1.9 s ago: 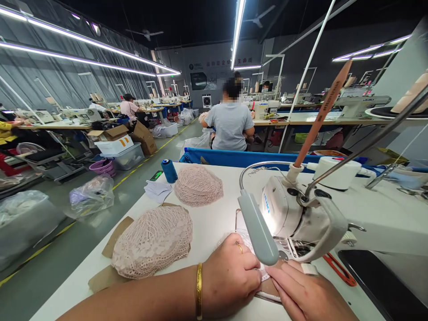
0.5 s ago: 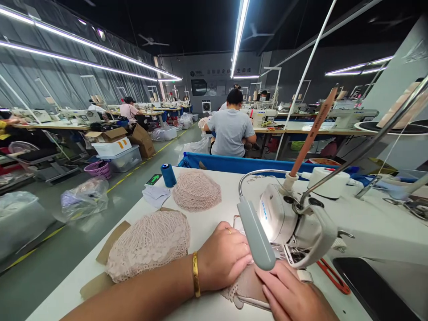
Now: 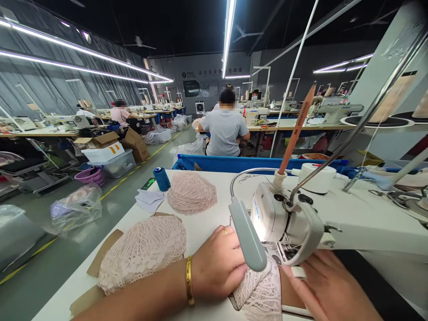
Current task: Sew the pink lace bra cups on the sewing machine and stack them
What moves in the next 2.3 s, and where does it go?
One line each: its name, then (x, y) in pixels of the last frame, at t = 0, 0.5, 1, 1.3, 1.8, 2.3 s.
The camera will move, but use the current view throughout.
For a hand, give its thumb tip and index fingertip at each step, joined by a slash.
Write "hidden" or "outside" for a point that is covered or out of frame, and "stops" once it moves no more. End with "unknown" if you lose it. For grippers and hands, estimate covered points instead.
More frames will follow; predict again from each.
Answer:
pink lace bra cup: (259, 285) (271, 284) (267, 283) (265, 278) (264, 274) (261, 270)
left hand: (243, 264)/(243, 265) (254, 292)/(250, 288) (254, 292)/(249, 291) (252, 283)/(248, 281) (250, 283)/(247, 284) (253, 271)/(252, 271)

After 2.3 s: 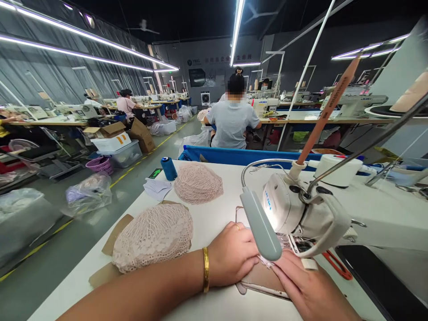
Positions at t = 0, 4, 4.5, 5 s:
pink lace bra cup: hidden (170, 240) (169, 240) outside
left hand: (258, 259)/(257, 259) (174, 256)/(163, 259) (170, 254)/(161, 260) (229, 290)/(226, 286)

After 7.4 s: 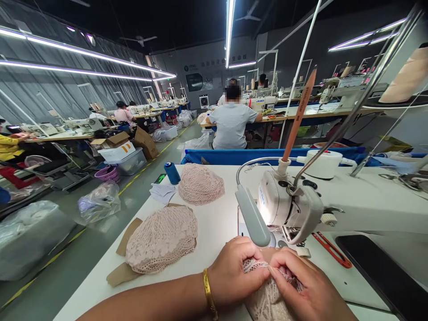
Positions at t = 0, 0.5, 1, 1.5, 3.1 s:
pink lace bra cup: (267, 294) (269, 287) (270, 285) (269, 279) (279, 251)
left hand: (269, 273)/(259, 271) (261, 253)/(264, 250) (263, 255)/(256, 266) (266, 258)/(260, 254) (253, 250)/(266, 250)
right hand: (273, 265)/(277, 283) (269, 248)/(267, 249) (276, 261)/(263, 251) (279, 256)/(267, 242) (283, 248)/(278, 238)

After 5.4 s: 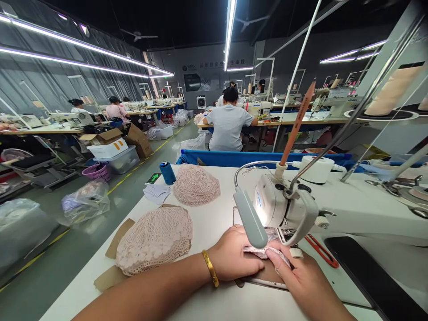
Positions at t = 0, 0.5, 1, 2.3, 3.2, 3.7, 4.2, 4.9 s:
pink lace bra cup: (267, 250) (267, 251) (267, 256) (263, 248) (261, 254) (260, 253) (249, 235) (248, 246)
left hand: (260, 262)/(259, 259) (268, 265)/(253, 262) (257, 277)/(253, 280) (250, 252)/(256, 257) (251, 260)/(247, 265) unknown
right hand: (270, 249)/(265, 252) (269, 251)/(264, 259) (269, 284)/(270, 289) (269, 255)/(261, 252) (277, 267)/(263, 261) (280, 264)/(265, 261) (275, 258)/(260, 243) (278, 265)/(261, 249)

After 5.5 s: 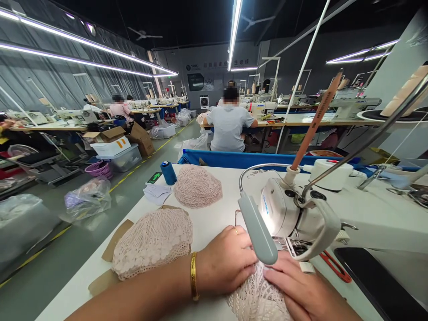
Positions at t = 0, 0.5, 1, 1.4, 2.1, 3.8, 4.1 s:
pink lace bra cup: (257, 292) (269, 296) (270, 287) (267, 278) (264, 269) (253, 245) (248, 232)
left hand: (255, 270)/(249, 269) (262, 285)/(251, 282) (260, 274)/(253, 270) (263, 291)/(251, 281) (259, 272)/(252, 267) (257, 267)/(249, 273) (255, 257)/(251, 258)
right hand: (290, 283)/(270, 272) (290, 281)/(284, 286) (289, 271)/(269, 259) (291, 289)/(270, 282) (287, 279)/(268, 263) (281, 274)/(266, 263) (277, 268)/(266, 250)

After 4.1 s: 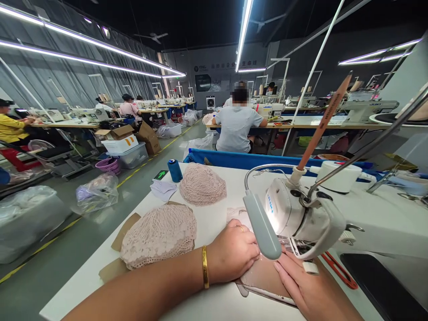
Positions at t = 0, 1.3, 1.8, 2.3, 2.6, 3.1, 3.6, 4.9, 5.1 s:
pink lace bra cup: (251, 232) (248, 297) (269, 301) (266, 301) (266, 302) (271, 307) (282, 318) (274, 289) (276, 288)
left hand: (258, 257)/(254, 257) (250, 260)/(245, 265) (269, 283)/(269, 268) (263, 273)/(271, 274) (264, 270)/(266, 275) (270, 281)/(269, 283) (268, 293)/(262, 288) (264, 264)/(263, 269) (263, 262)/(258, 269)

